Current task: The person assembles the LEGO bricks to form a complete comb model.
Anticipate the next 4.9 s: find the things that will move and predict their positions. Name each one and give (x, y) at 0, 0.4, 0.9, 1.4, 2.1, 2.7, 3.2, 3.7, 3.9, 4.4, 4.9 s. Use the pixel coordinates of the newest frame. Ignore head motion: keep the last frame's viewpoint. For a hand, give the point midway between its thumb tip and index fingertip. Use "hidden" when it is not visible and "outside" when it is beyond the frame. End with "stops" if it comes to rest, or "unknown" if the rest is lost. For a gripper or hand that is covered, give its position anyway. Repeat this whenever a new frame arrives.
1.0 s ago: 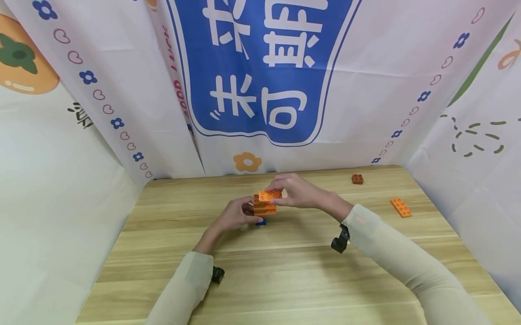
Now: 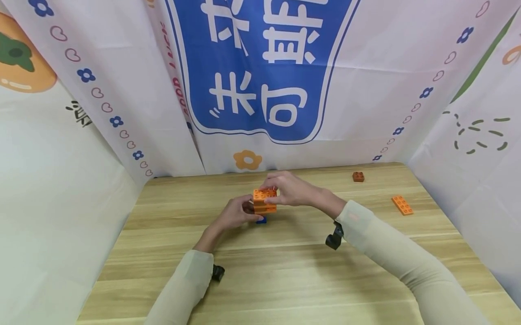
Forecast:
right hand: (255, 197) (254, 196) (252, 196) (252, 196) (252, 195) (270, 194) (287, 193) (304, 190) (311, 188) (328, 185) (339, 183)

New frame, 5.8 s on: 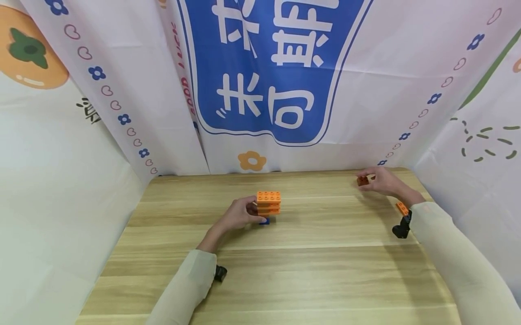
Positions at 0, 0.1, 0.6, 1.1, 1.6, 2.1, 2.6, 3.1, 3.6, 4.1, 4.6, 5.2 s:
small brown LEGO brick: (363, 181) (363, 181) (363, 182) (363, 183) (362, 187) (359, 189) (352, 187) (341, 188) (328, 188) (317, 191) (306, 190) (291, 189)
right hand: (350, 182) (350, 182) (351, 183) (354, 183) (354, 187) (351, 188) (344, 188) (333, 187) (320, 188) (308, 192) (297, 191) (282, 190)

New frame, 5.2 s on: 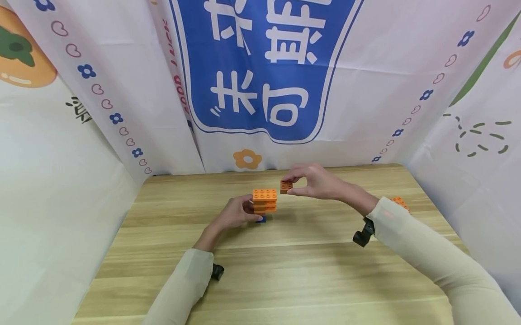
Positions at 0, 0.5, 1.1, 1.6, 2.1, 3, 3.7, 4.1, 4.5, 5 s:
small brown LEGO brick: (287, 187) (275, 187) (265, 189) (259, 191) stops
right hand: (278, 188) (267, 189) (256, 191) (251, 192) (251, 192) (251, 192) (251, 193) (251, 192) (254, 192) (268, 192)

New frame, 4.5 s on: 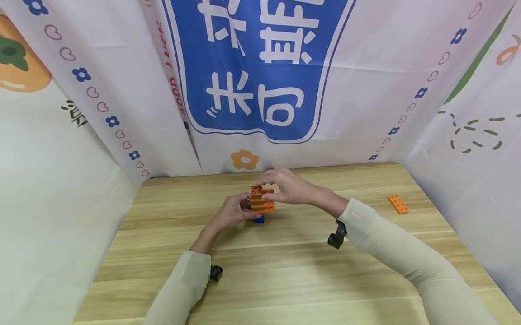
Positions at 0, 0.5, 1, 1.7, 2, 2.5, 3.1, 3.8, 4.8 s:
right hand: (251, 192) (265, 192) (287, 198) (312, 202) (322, 204) (342, 204) (360, 203) (380, 205) (392, 202)

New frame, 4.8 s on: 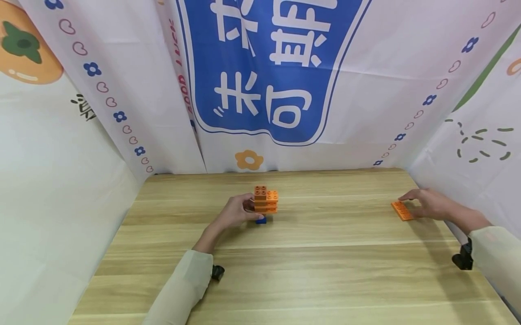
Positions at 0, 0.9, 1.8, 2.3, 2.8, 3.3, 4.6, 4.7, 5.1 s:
orange flat LEGO plate: (402, 210) (399, 210) (399, 211) (396, 212) (391, 210) (384, 210) (353, 208) (350, 207) (340, 207)
right hand: (396, 207) (387, 210) (384, 214) (381, 214) (376, 211) (367, 211) (335, 210) (332, 209) (322, 209)

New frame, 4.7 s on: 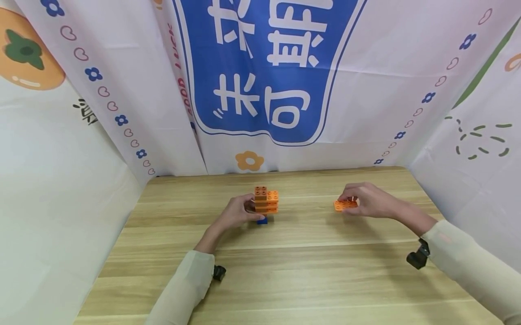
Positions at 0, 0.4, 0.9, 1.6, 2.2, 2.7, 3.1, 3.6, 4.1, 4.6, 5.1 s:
orange flat LEGO plate: (346, 205) (334, 205) (323, 206) (304, 200) (289, 192) (278, 188) (278, 187) (273, 187) (267, 187) stops
right hand: (333, 208) (322, 208) (310, 209) (291, 203) (276, 196) (266, 192) (265, 191) (259, 190) (254, 191) stops

